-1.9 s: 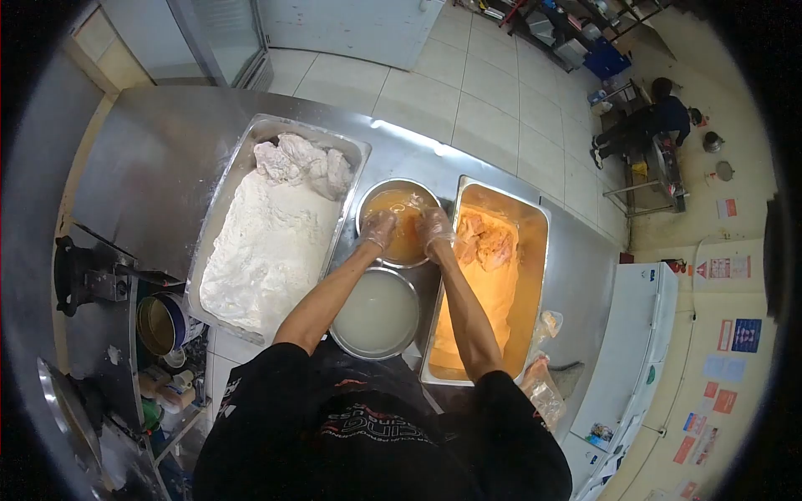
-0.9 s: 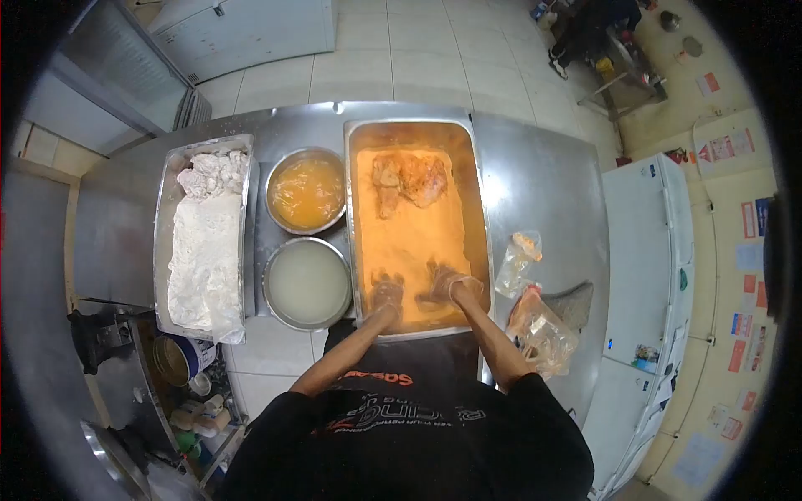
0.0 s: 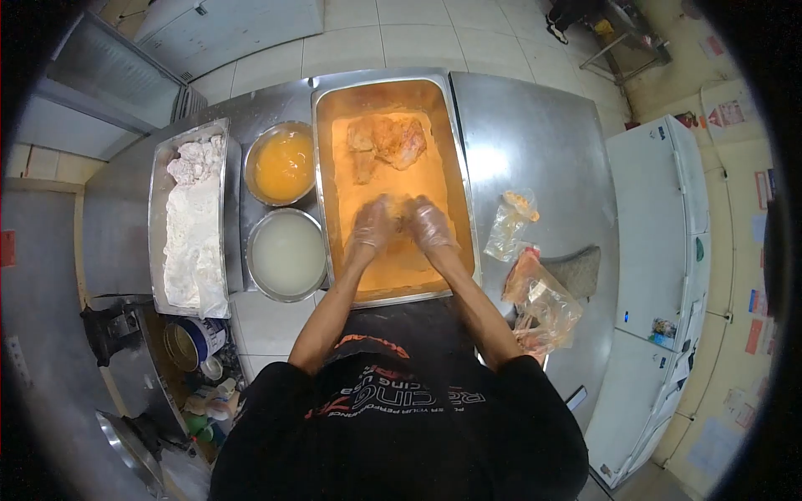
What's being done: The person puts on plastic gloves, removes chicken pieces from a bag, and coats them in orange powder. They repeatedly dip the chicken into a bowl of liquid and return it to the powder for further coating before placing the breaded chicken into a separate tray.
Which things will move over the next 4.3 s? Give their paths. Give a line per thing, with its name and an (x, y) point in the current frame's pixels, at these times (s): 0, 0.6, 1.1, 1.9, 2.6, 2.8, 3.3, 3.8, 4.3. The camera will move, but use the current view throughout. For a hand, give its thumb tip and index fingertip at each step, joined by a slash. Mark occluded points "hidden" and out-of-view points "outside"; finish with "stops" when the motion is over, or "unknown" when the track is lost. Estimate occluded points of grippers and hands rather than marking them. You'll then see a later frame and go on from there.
chicken piece: (392, 213) (391, 205) (279, 149) (288, 159) (373, 144) stops
chicken piece: (410, 213) (411, 199) (316, 130) (322, 145) (403, 143) stops
chicken piece: hidden hidden hidden hidden (408, 258) (413, 258) (422, 257) (429, 246) (406, 211)
left hand: (396, 215)/(384, 201) (373, 197)/(366, 187) (231, 161)/(230, 156) (250, 171)/(254, 170) (372, 214)/(362, 201) (387, 249)/(372, 228) (385, 269)/(375, 245) (375, 258)/(364, 240) (364, 256)/(361, 246)
right hand: (413, 214)/(412, 209) (390, 194)/(401, 190) (271, 135)/(278, 120) (279, 143)/(286, 140) (404, 242)/(413, 218) (398, 263)/(406, 243) (419, 254)/(422, 245) (426, 249)/(431, 244) (399, 204)/(403, 193)

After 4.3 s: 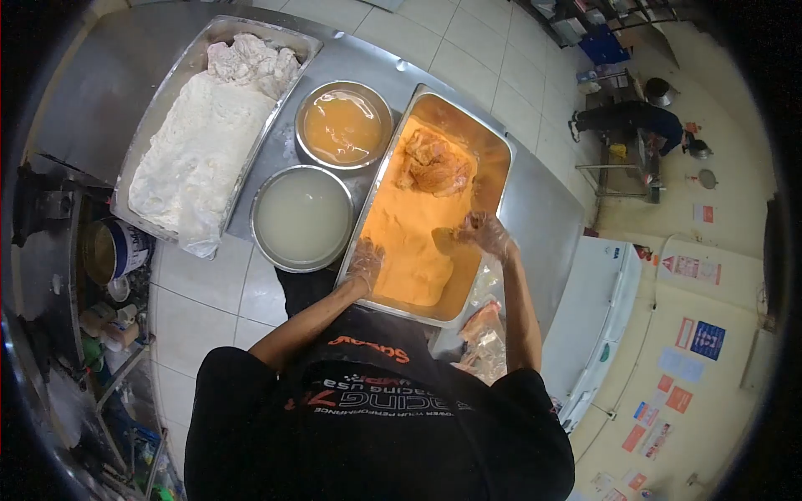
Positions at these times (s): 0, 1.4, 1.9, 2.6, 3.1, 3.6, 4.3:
chicken piece: (449, 239) (423, 122) (440, 166) (440, 166) (440, 166) hidden hidden
left hand: (381, 255)/(377, 244) (386, 260)/(395, 238) (468, 243)/(466, 228) (453, 240)/(453, 229) (371, 274)/(369, 264) (410, 176)/(403, 161) (428, 138)/(424, 132)
right hand: (458, 235)/(467, 229) (445, 115)/(443, 106) (477, 184)/(504, 180) (480, 182)/(494, 180) (427, 273)/(431, 270) (471, 199)/(468, 197) (447, 146)/(462, 139)

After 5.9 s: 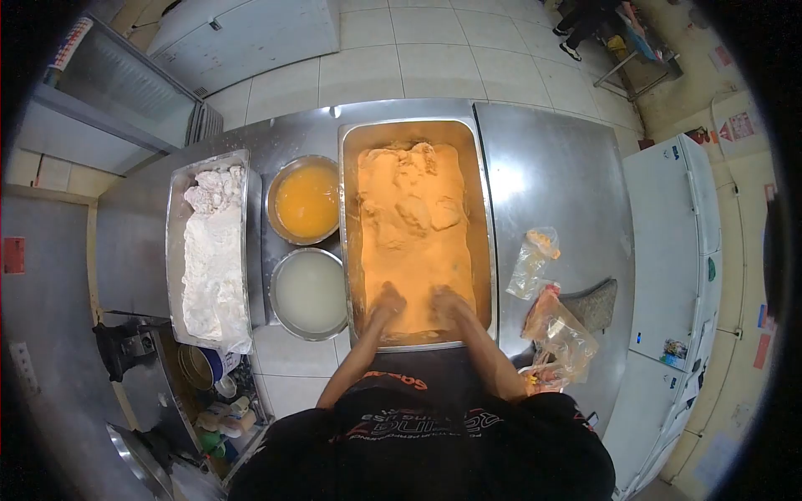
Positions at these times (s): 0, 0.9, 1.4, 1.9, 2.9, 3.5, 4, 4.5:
left hand: (392, 293)/(386, 296) (397, 195)/(390, 187) (363, 156)/(362, 153) (391, 244)/(383, 242) (385, 290)/(389, 277) (395, 259)/(387, 249) (396, 198)/(392, 195) (389, 192)/(386, 181)
right hand: (434, 288)/(440, 293) (405, 189)/(417, 181) (402, 190)/(413, 164) (414, 226)/(430, 217) (438, 297)/(442, 293) (414, 267)/(417, 268) (408, 192)/(416, 173) (400, 206)/(400, 174)

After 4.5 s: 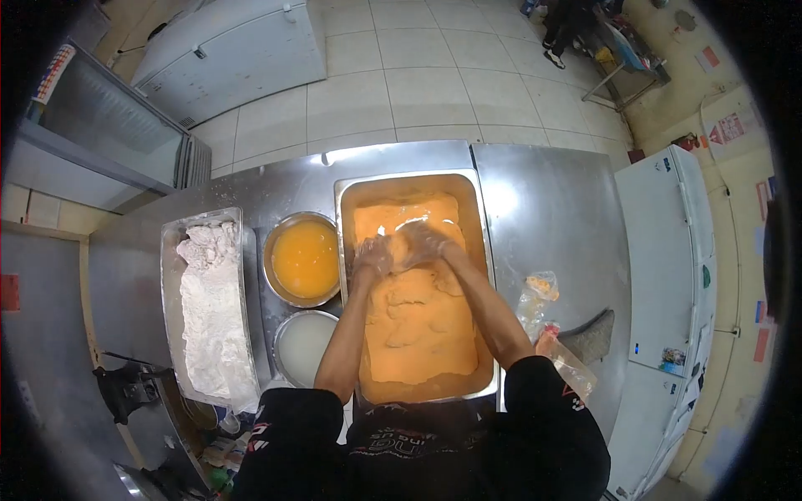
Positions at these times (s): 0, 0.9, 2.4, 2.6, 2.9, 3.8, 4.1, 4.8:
left hand: (389, 252)/(385, 238) (405, 338)/(388, 328) (377, 234)/(372, 226) (381, 270)/(381, 262) (374, 231)/(374, 225) (396, 336)/(384, 322) (390, 307)/(388, 303) (397, 351)/(398, 352)
right hand: (402, 273)/(401, 236) (413, 320)/(433, 307) (411, 218)/(429, 206) (405, 258)/(413, 240) (381, 252)/(399, 226) (424, 331)/(454, 317) (445, 303)/(445, 297) (448, 339)/(450, 337)

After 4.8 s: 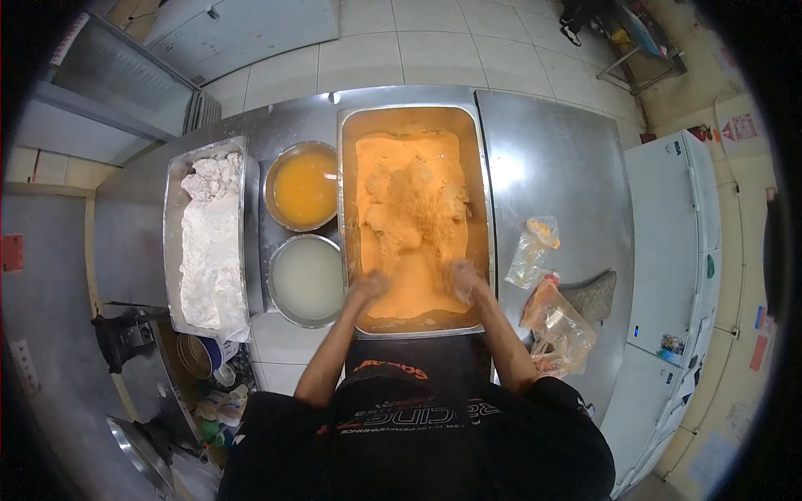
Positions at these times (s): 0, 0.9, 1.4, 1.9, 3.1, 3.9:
left hand: (391, 279)/(392, 282) (385, 209)/(383, 203) (392, 247)/(388, 228) (387, 255)/(388, 252) (389, 289)/(383, 280) (376, 189)/(378, 179)
right hand: (444, 269)/(446, 269) (406, 183)/(421, 162) (420, 217)/(442, 202) (460, 226)/(437, 224) (425, 293)/(423, 292) (403, 173)/(421, 155)

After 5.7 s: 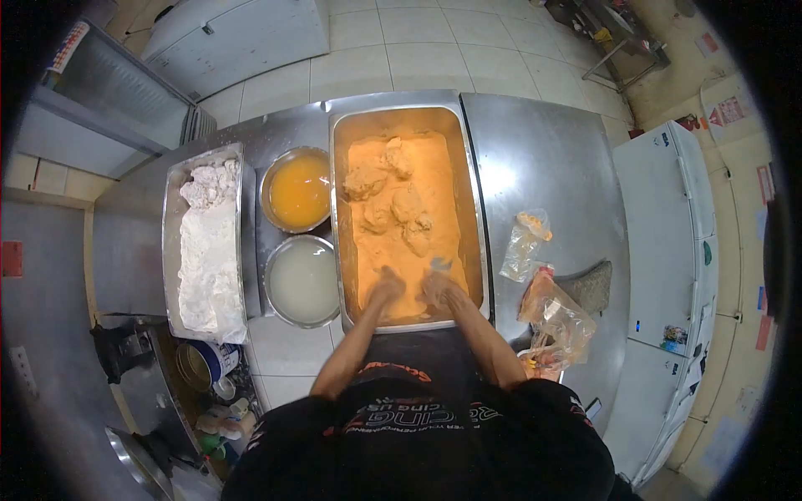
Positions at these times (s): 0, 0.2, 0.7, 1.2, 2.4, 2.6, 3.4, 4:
left hand: (389, 272)/(393, 274) (381, 256)/(386, 260) (395, 205)/(392, 197) (379, 175)/(371, 175) (369, 229)/(378, 230) (390, 273)/(377, 268) (385, 279)/(387, 279) (384, 236)/(374, 233)
right hand: (422, 281)/(428, 275) (427, 266)/(429, 264) (410, 201)/(414, 204) (384, 163)/(398, 152) (432, 194)/(414, 191) (413, 258)/(433, 247) (418, 269)/(424, 269) (422, 221)/(434, 222)

